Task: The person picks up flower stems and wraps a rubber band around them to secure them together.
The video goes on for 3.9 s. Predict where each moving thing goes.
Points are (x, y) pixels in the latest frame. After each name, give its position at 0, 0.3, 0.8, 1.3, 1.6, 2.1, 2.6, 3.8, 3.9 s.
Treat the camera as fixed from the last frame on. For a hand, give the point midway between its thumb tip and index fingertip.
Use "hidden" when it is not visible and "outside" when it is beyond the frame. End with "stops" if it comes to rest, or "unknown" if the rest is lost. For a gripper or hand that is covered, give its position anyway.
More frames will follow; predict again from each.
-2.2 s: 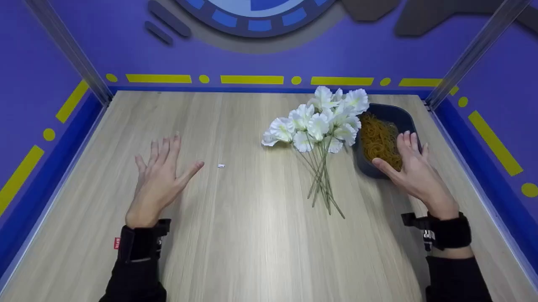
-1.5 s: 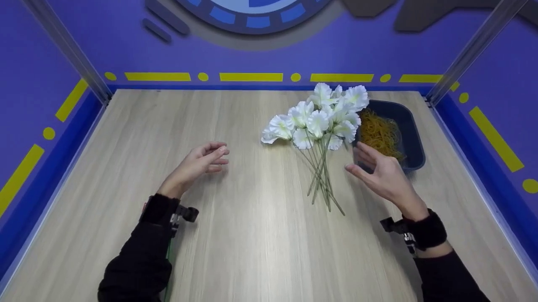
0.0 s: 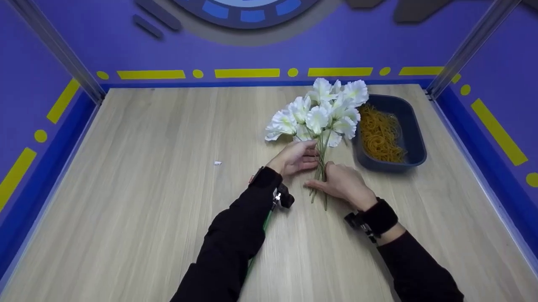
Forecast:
bunch of white flowers: (321, 128) (321, 128) (297, 123) (275, 125) (264, 127) (237, 134) (217, 135) (177, 138) (174, 139)
left hand: (321, 147) (323, 146) (317, 144) (299, 136) (285, 134) (258, 140) (242, 133) (206, 138) (202, 138)
right hand: (321, 186) (324, 183) (327, 175) (316, 173) (309, 179) (292, 185) (275, 192) (326, 156) (339, 147)

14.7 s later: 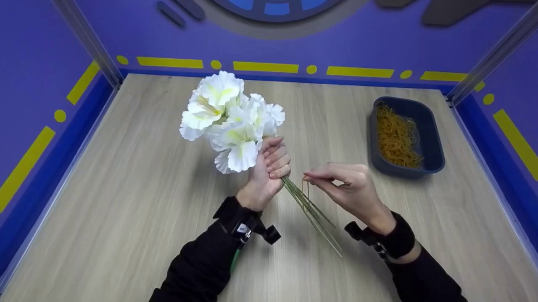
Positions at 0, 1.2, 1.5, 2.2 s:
bunch of white flowers: (254, 143) (213, 144) (204, 143) (195, 143)
yellow rubber band: (305, 193) (284, 178) stops
left hand: (277, 151) (238, 141) (229, 139) (227, 138)
right hand: (310, 182) (284, 197) (280, 207) (292, 208)

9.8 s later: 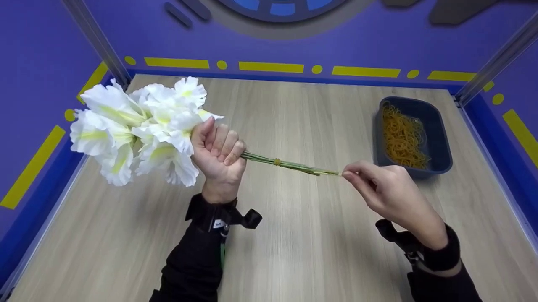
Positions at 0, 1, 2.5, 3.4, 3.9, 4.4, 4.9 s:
bunch of white flowers: (178, 140) (180, 136) (225, 141) (228, 139) (230, 139) stops
yellow rubber band: (294, 166) (296, 169) (306, 195) (302, 196) (300, 196) hidden hidden
left hand: (214, 139) (216, 137) (257, 147) (258, 147) (260, 147) stops
right hand: (348, 180) (345, 181) (316, 195) (307, 202) (305, 204) (308, 208) (308, 208)

